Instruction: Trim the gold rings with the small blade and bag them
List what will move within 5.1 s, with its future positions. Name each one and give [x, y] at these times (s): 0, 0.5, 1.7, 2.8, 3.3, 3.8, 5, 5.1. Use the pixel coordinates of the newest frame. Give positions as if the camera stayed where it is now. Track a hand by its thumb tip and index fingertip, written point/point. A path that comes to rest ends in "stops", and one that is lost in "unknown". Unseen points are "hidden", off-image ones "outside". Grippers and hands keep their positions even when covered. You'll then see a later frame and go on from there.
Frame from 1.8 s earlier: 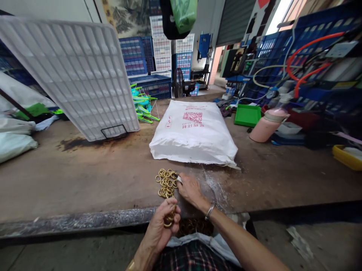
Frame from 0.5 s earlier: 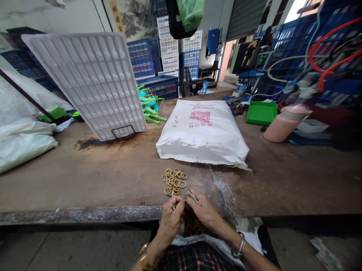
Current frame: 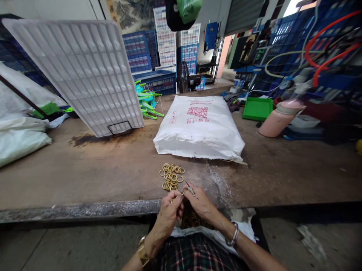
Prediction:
small blade with white handle: [191, 190] [189, 187] [183, 196] [191, 179] [192, 180] [193, 181] [188, 198] [188, 198]
gold ring: [180, 179] [180, 179] [180, 179] [183, 184] [185, 185] [187, 186] [186, 199] [185, 200]
left hand: [183, 193]/[181, 202] [181, 193]/[180, 199] [177, 195]/[177, 203] [176, 188]/[175, 192] unknown
right hand: [184, 189]/[185, 196] [184, 188]/[183, 194] [189, 198]/[183, 193] [188, 182]/[184, 181] unknown

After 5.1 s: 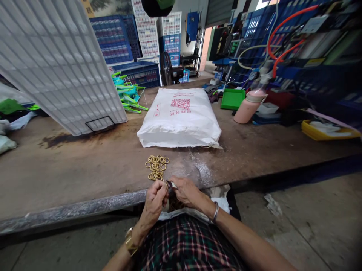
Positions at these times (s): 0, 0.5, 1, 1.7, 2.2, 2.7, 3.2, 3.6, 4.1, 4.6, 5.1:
small blade with white handle: [173, 184] [168, 164] [167, 164] [184, 167] [183, 168] [180, 178] [179, 176] [176, 178] [178, 176] [171, 186] [174, 161]
gold ring: [167, 185] [167, 213] [168, 211] hidden hidden hidden hidden hidden hidden hidden hidden
gold ring: hidden hidden hidden [176, 174] [176, 175] [171, 183] [170, 183] [168, 184] [169, 184] [165, 186] [167, 189]
left hand: [168, 185]/[167, 194] [173, 200]/[175, 202] [174, 200]/[174, 198] [176, 206]/[175, 199] [176, 208]/[176, 201] [170, 183]/[169, 187] [168, 183]/[169, 188] [168, 184]/[169, 188] [167, 184]/[169, 190] [165, 182]/[167, 190] [166, 185]/[168, 190]
right hand: [177, 187]/[172, 187] [167, 167]/[169, 165] [170, 167]/[169, 163] [179, 171]/[175, 171] [179, 172]/[175, 173] [174, 181]/[172, 180] [173, 179]/[172, 180] [171, 179]/[175, 186] [172, 178]/[171, 184] [174, 189]/[171, 189] [174, 163]/[173, 163]

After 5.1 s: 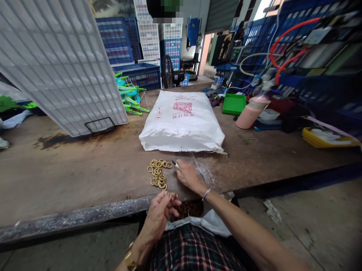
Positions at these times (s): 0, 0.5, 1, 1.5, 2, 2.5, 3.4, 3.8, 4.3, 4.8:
small blade with white handle: [177, 166] [174, 162] [179, 175] [178, 176] [172, 188] [171, 173] [174, 162] [173, 168] [173, 172] [171, 180]
gold ring: [172, 197] [162, 204] hidden hidden hidden hidden hidden hidden hidden hidden
gold ring: [169, 165] [169, 165] [171, 186] [170, 185] [168, 188] [168, 193] hidden hidden hidden hidden
gold ring: hidden hidden hidden hidden hidden hidden [167, 169] [167, 178] stops
left hand: [172, 193]/[173, 197] [164, 188]/[164, 197] [171, 189]/[172, 188] [170, 186]/[171, 191] [167, 184]/[166, 192] [166, 190]/[166, 198] [159, 176]/[159, 177] [165, 180]/[168, 180] [166, 178]/[167, 187] [164, 176]/[165, 186]
right hand: [178, 168]/[176, 168] [174, 166]/[171, 166] [171, 182]/[172, 186] [171, 180]/[174, 189] [175, 192]/[171, 193] [175, 176]/[173, 176] [170, 168]/[169, 169] [166, 174]/[167, 176] [167, 175]/[170, 181] [174, 184]/[170, 186]

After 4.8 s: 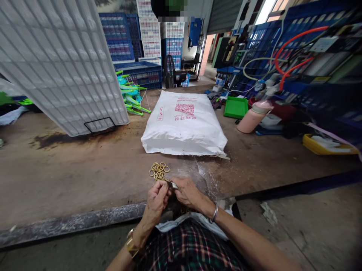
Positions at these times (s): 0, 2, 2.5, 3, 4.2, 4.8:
small blade with white handle: [173, 184] [181, 177] [187, 180] [186, 184] [176, 198] [179, 181]
gold ring: hidden [172, 187] [180, 186] [179, 192] [173, 201] [177, 203]
left hand: [168, 182]/[168, 192] [174, 185]/[173, 190] [182, 189]/[180, 194] [181, 194]/[179, 201] [175, 196]/[174, 203] [177, 204]/[175, 211]
right hand: [176, 189]/[172, 190] [174, 180]/[174, 185] [181, 185]/[184, 190] [181, 188]/[182, 194] [181, 200]/[176, 199] [184, 187]/[180, 186]

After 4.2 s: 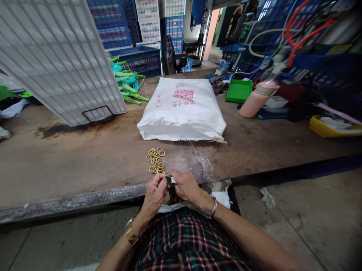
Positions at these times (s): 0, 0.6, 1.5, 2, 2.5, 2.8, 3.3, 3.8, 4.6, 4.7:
small blade with white handle: [172, 180] [175, 165] [228, 237] [218, 231] [205, 216] [217, 224] [196, 189] [162, 165] [164, 161] [168, 158]
bunch of gold rings: hidden hidden [134, 247] hidden hidden hidden hidden hidden [146, 203] [148, 200]
left hand: [168, 176]/[168, 183] [169, 183]/[168, 189] [150, 254]/[135, 262] [148, 243]/[137, 251] [155, 232]/[145, 240] [160, 229]/[151, 238] [152, 206]/[150, 220] [151, 195]/[149, 204] [152, 189]/[151, 195] [153, 187]/[152, 193]
right hand: [176, 181]/[172, 181] [179, 170]/[177, 169] [222, 248]/[219, 257] [216, 245]/[210, 238] [206, 221]/[200, 220] [216, 236]/[209, 232] [184, 189]/[187, 195] [161, 167]/[159, 166] [162, 161]/[162, 163] [163, 159]/[164, 162]

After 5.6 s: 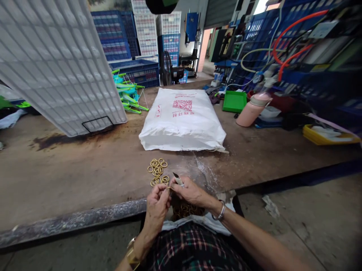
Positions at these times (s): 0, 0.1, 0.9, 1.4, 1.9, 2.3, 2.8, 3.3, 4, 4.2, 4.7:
small blade with white handle: [178, 179] [178, 180] [176, 181] [174, 189] [173, 178] [165, 160] [171, 166] [171, 175] [171, 189] [168, 188] [170, 165]
gold ring: [169, 187] [168, 187] [168, 189] [169, 189] [173, 194] hidden hidden hidden hidden hidden hidden
gold ring: hidden hidden hidden hidden hidden hidden [165, 172] [163, 183] [164, 188] [163, 190] [163, 193]
left hand: [170, 186]/[168, 189] [169, 187]/[167, 190] [170, 190]/[169, 195] [168, 189]/[166, 193] [171, 194]/[170, 202] [162, 191]/[163, 193] [161, 184]/[159, 187] [165, 187]/[165, 189] [162, 186]/[162, 193] [162, 186]/[162, 193] [163, 191]/[165, 199]
right hand: [170, 184]/[174, 190] [170, 184]/[173, 189] [170, 185]/[170, 189] [176, 192]/[171, 193] [178, 182]/[174, 181] [166, 163]/[166, 160] [167, 172]/[166, 172] [163, 181]/[167, 186] [170, 189]/[167, 192] [171, 192]/[166, 193] [172, 168]/[170, 167]

